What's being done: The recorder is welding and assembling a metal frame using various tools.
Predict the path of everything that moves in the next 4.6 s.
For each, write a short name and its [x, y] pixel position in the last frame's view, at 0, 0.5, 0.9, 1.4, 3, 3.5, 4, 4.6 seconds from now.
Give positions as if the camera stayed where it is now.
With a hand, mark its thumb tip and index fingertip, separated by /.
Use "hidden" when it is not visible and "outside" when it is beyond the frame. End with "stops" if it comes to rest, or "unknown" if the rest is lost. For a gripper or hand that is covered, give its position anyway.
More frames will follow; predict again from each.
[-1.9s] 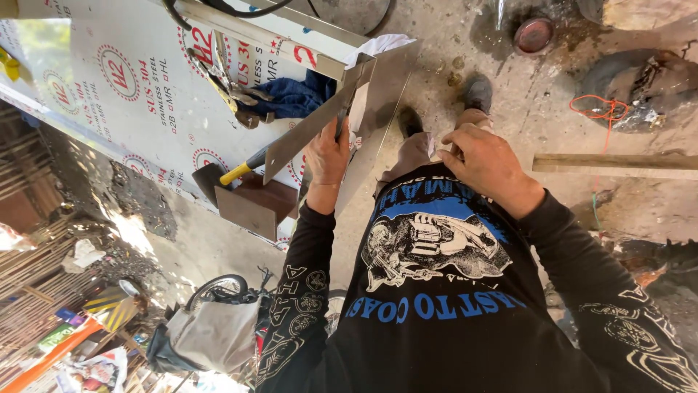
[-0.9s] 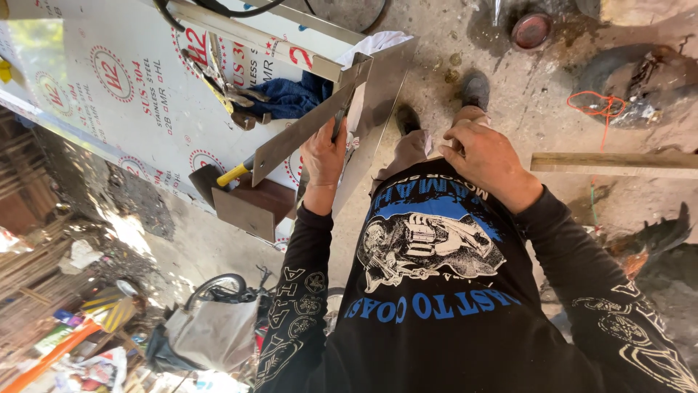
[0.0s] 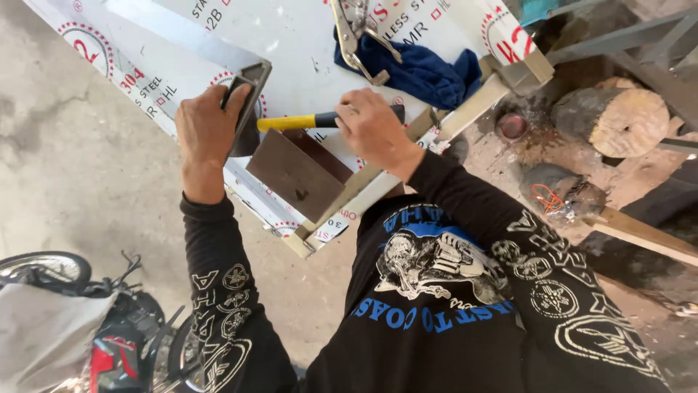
steel try square with black handle: [224, 59] [230, 43] [249, 19] [239, 16] [261, 9] stops
metal hammer with worn yellow handle: hidden hidden hidden outside [493, 158] [463, 151] [496, 162] [408, 173]
left hand: [243, 82]/[226, 98] [240, 76]/[224, 90] [256, 54]/[241, 64] [242, 71]/[229, 79] unknown
right hand: [342, 119]/[342, 109] [411, 105]/[412, 106] [644, 7]/[639, 8] outside [508, 133]/[508, 144] [480, 129]/[481, 138] [503, 143]/[506, 149] [376, 174]/[378, 161]

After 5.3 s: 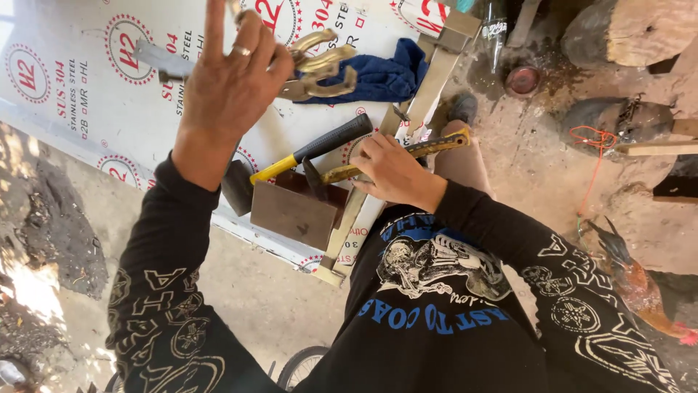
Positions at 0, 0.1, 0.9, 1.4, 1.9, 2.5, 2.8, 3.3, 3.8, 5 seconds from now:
metal hammer with worn yellow handle: [382, 162] [381, 162] [406, 155] [399, 155] stops
locking C-clamp pliers: [289, 68] [323, 63] outside outside outside outside outside outside outside outside
left hand: [265, 59]/[261, 59] [302, 40]/[295, 38] outside outside/[418, 21] outside outside outside outside/[435, 18] outside [468, 25]/[449, 29]
right hand: [356, 189]/[351, 164] [363, 188]/[361, 164] [471, 138]/[472, 123] [459, 145]/[460, 130] [444, 15]/outside outside outside [421, 48]/outside unknown

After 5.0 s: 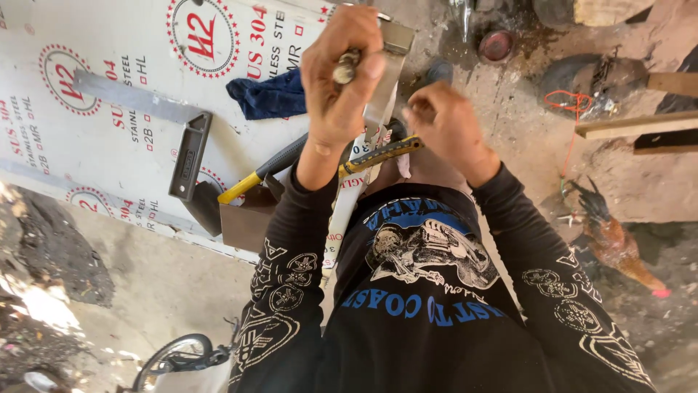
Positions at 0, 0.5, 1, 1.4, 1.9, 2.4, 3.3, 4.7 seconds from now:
metal hammer with worn yellow handle: [360, 163] [350, 176] [398, 208] [451, 170] [452, 138] [412, 124] [401, 127] [316, 159]
locking C-clamp pliers: [347, 63] [350, 64] [352, 64] [354, 64] [341, 73] [359, 59] [370, 62] [368, 46]
right hand: [409, 109]/[415, 103] [355, 186]/[371, 157] [415, 219]/[423, 208] [451, 205]/[463, 184] [438, 119]/[444, 117] [402, 104]/[404, 108] [393, 102]/[395, 111] [316, 174]/[316, 154]

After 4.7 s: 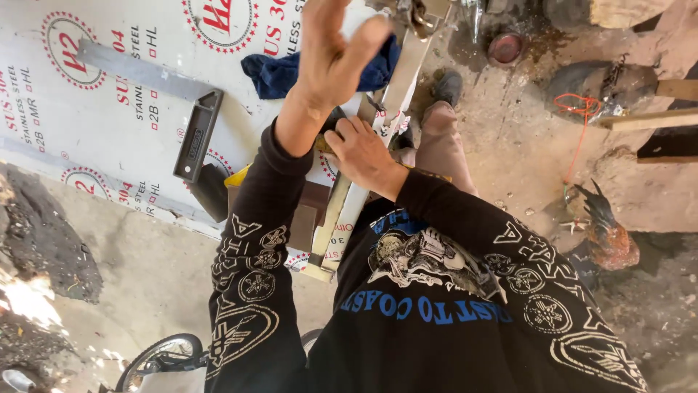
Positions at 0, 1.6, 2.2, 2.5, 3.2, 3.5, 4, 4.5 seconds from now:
metal hammer with worn yellow handle: [329, 142] [362, 158] stops
dark blue cloth: [286, 72] [370, 79] [361, 64] [360, 83] stops
black welding electrode holder with rod and cable: hidden hidden hidden hidden hidden outside [629, 192] [628, 207]
right hand: [328, 159]/[329, 138] [432, 50]/[441, 32] outside outside outside outside [621, 208]/[587, 184] [584, 210]/[574, 196]

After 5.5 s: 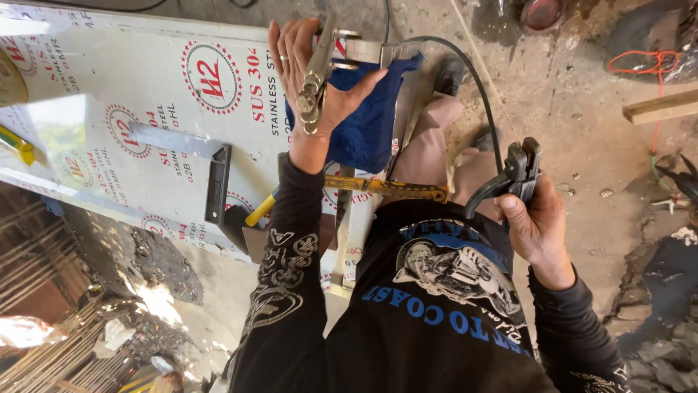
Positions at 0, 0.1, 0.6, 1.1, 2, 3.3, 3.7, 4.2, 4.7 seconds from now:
metal hammer with worn yellow handle: [365, 184] [365, 184] [365, 184] [365, 184] [366, 187] [525, 92] [510, 89] [497, 102] [508, 91]
locking C-clamp pliers: [317, 74] [317, 74] [318, 101] [334, 105] [347, 90] stops
black welding electrode holder with rod and cable: [515, 180] [519, 177] [524, 167] [499, 175] [572, 94] [645, 38] [669, 24] [620, 32] [607, 21]
left hand: [384, 64]/[327, 25] [382, 75]/[319, 23] [296, 107]/[335, 98] [348, 171]/[338, 143] [303, 162]/[299, 174] [475, 65]/[484, 74] [469, 56]/[475, 69] [451, 75]/[463, 91] [448, 74]/[458, 78]
right hand: [506, 201]/[508, 184] [512, 194]/[514, 180] [507, 185]/[516, 172] [477, 194]/[488, 166] [537, 119]/[542, 119] [616, 71]/[617, 69] [635, 56]/[637, 54] [600, 61]/[604, 50] [588, 56]/[590, 54]

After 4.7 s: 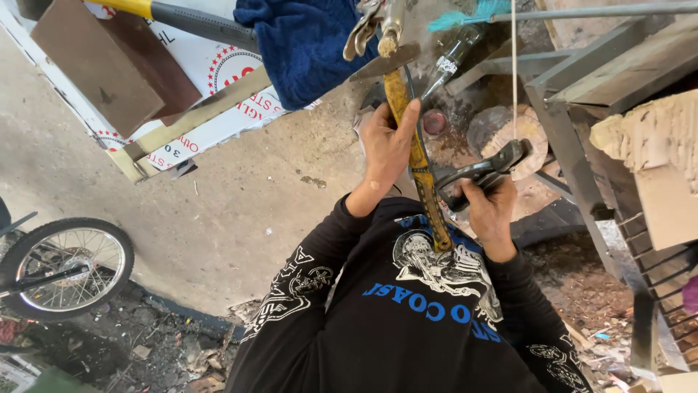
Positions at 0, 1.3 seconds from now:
black welding electrode holder with rod and cable: [485, 171] [454, 150]
left hand: [414, 106]/[410, 114] [399, 47]/[402, 32]
right hand: [464, 178]/[465, 178] [419, 162]/[432, 153]

